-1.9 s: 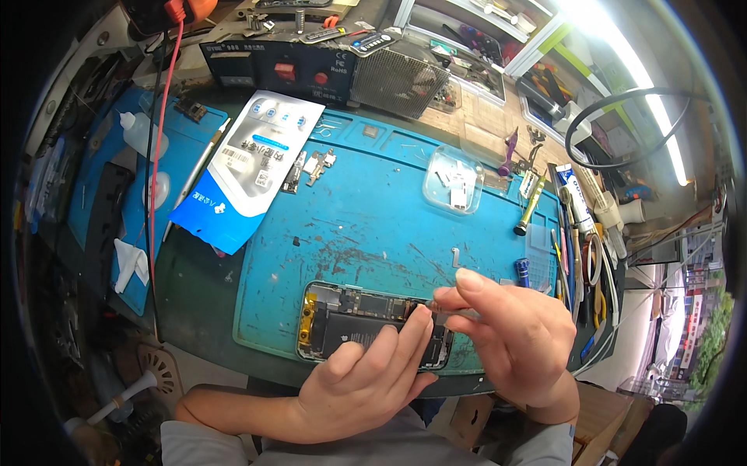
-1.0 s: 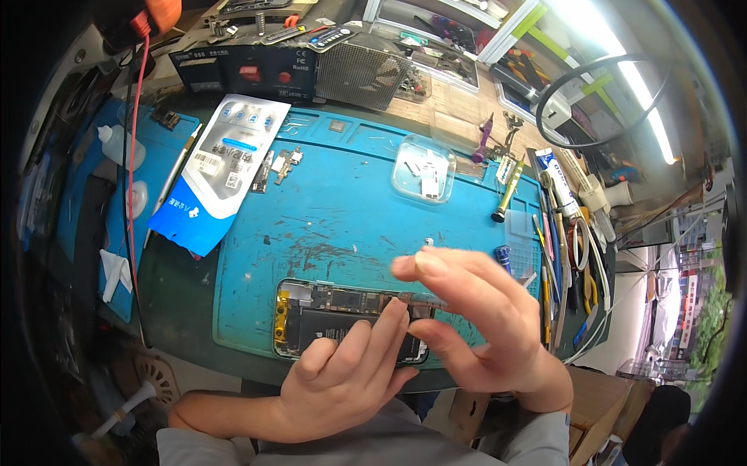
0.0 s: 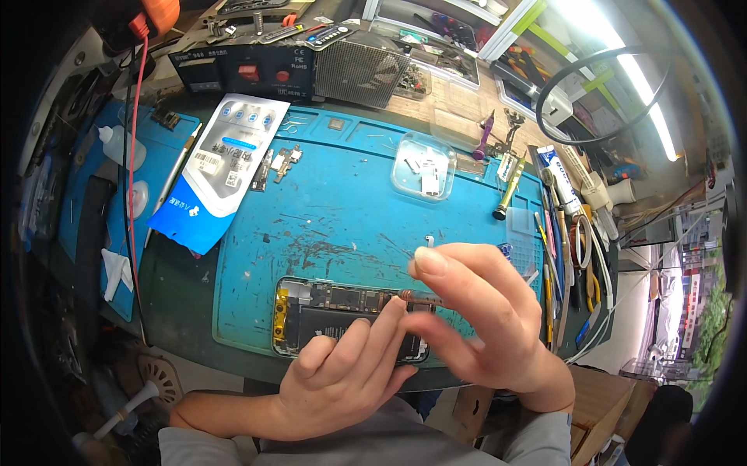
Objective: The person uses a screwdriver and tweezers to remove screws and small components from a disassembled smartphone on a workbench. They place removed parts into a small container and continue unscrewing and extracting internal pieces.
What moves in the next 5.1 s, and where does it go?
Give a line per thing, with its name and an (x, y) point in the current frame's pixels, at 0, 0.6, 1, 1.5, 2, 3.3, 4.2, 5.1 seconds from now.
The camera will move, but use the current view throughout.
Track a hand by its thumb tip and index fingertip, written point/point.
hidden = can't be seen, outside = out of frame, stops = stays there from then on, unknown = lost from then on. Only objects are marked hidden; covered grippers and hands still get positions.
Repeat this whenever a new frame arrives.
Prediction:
silver precision screwdriver with orange rings: (430, 299) (461, 241) (466, 222) (472, 198) (430, 155) (476, 344) (468, 351) (465, 353)
left hand: (399, 362)/(389, 317) (401, 362)/(389, 317) (401, 360)/(393, 317) (402, 360)/(393, 318) (406, 366)/(393, 320) (388, 351)/(388, 315) (380, 347)/(390, 315) unknown
right hand: (417, 307)/(414, 245) (447, 247)/(476, 236) (438, 281)/(408, 231) (472, 206)/(464, 160) (428, 156)/(439, 112) (461, 346)/(494, 306) (453, 361)/(469, 320) (453, 364)/(464, 318)

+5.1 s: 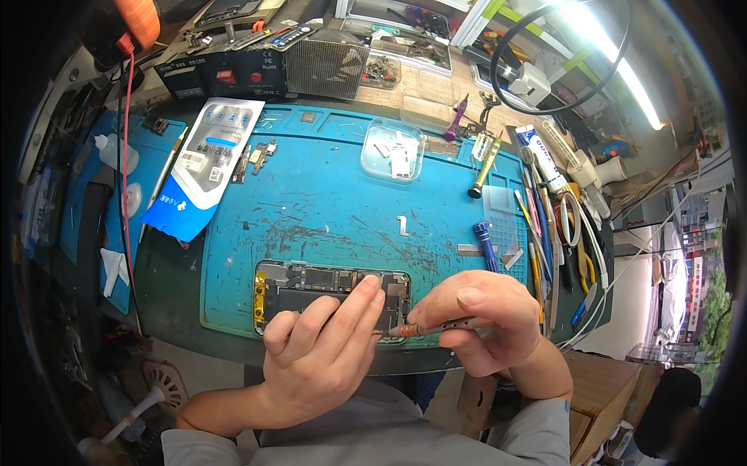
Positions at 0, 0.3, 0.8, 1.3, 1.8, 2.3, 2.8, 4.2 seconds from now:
silver precision screwdriver with orange rings: (437, 329) (436, 329) (430, 334) (430, 334) (460, 282) (419, 274) (399, 281) (373, 268)
right hand: (427, 341)/(430, 290) (429, 344)/(435, 295) (429, 346)/(438, 304) (426, 347)/(433, 305) (445, 303)/(464, 252) (399, 291)/(418, 234) (400, 292)/(388, 254) (383, 289)/(366, 230)

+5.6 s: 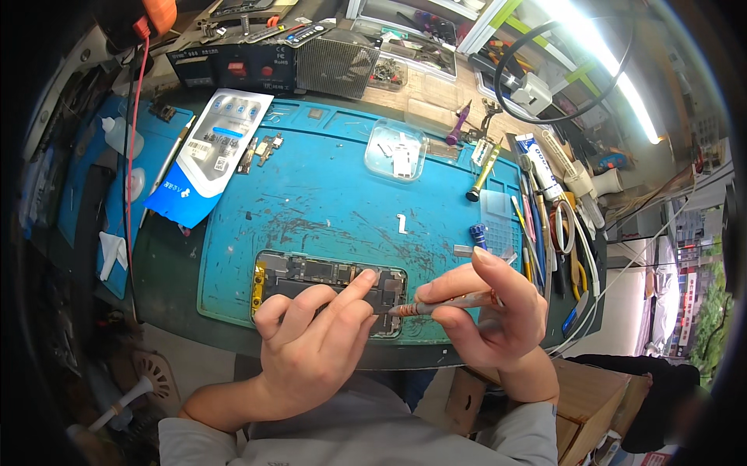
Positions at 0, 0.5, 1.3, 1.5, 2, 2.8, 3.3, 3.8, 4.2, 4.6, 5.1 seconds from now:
silver precision screwdriver with orange rings: (441, 305) (437, 309) (438, 310) (438, 310) (425, 277) (403, 273) (380, 269) (366, 268) (373, 266) (380, 268) (369, 266)
left hand: (360, 315)/(361, 311) (359, 315)/(359, 313) (357, 316)/(359, 312) (358, 316)/(358, 311) (377, 330)/(370, 291) stops
right hand: (424, 310)/(457, 247) (417, 314)/(449, 257) (417, 317)/(446, 259) (420, 315)/(451, 257) (405, 287)/(430, 240) (392, 288)/(407, 243) (382, 290)/(381, 239) (384, 299)/(358, 246) (390, 285)/(364, 230) (390, 273)/(373, 227) (387, 276)/(367, 238)

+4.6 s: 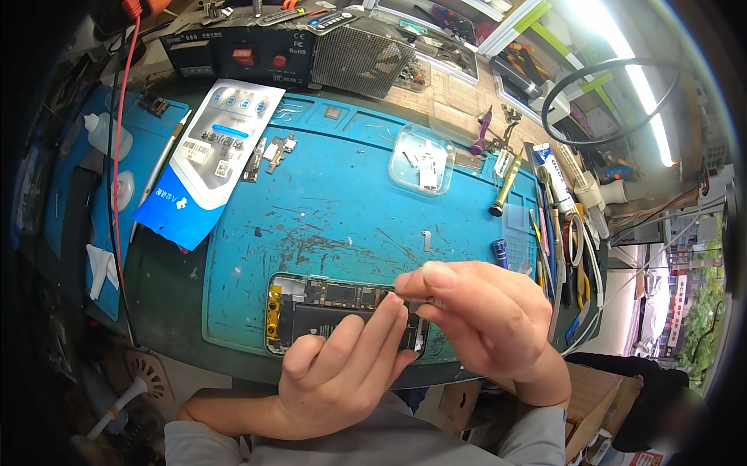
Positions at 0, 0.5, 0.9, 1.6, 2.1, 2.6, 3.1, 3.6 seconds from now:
left hand: (399, 350)/(387, 313) (399, 350)/(388, 314) (401, 350)/(388, 314) (386, 349)/(377, 311) (378, 349)/(376, 312) (373, 349)/(369, 314) stops
right hand: (424, 301)/(422, 263) (422, 305)/(416, 275) (419, 309)/(417, 265) (435, 295)/(416, 241) (428, 303)/(409, 252) (416, 313)/(397, 247) stops

